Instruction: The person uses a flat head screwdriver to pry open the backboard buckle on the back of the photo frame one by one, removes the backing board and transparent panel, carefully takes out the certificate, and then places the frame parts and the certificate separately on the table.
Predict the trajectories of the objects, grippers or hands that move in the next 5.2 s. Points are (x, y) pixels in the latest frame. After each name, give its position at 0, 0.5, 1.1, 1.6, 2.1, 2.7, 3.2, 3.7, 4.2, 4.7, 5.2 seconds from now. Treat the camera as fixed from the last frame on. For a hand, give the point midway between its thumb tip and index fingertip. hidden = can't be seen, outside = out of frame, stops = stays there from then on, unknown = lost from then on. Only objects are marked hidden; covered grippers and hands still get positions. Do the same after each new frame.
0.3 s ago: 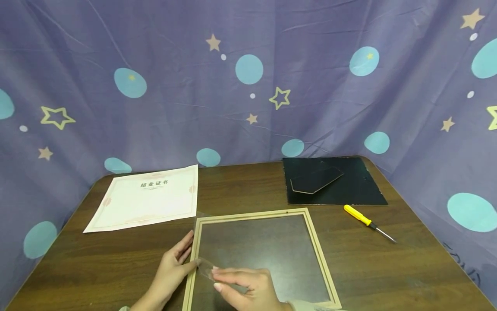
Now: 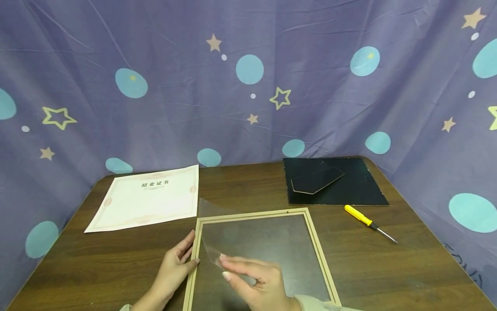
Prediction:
transparent plastic panel: (262, 255) (285, 235) (321, 207) (341, 212) (322, 218) (315, 221) (307, 205) (297, 191) (281, 183) (273, 205) (262, 184)
right hand: (218, 269) (277, 225) (353, 185) (400, 164) (378, 163) (362, 177) (363, 173) (353, 180) (335, 185) (322, 193) (311, 183)

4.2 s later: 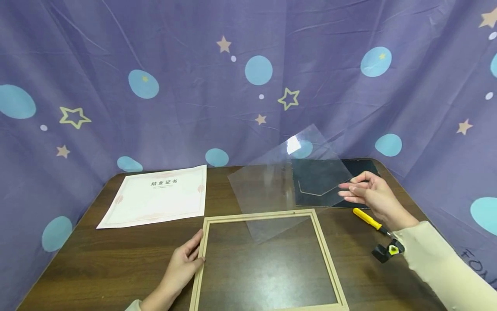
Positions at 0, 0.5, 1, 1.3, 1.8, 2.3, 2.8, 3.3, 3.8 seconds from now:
transparent plastic panel: (289, 183) (281, 205) (270, 184) (260, 176) (248, 192) (246, 191) stops
right hand: (344, 186) (330, 194) (319, 184) (308, 181) (283, 184) (279, 190) (280, 196) (280, 198) (282, 201)

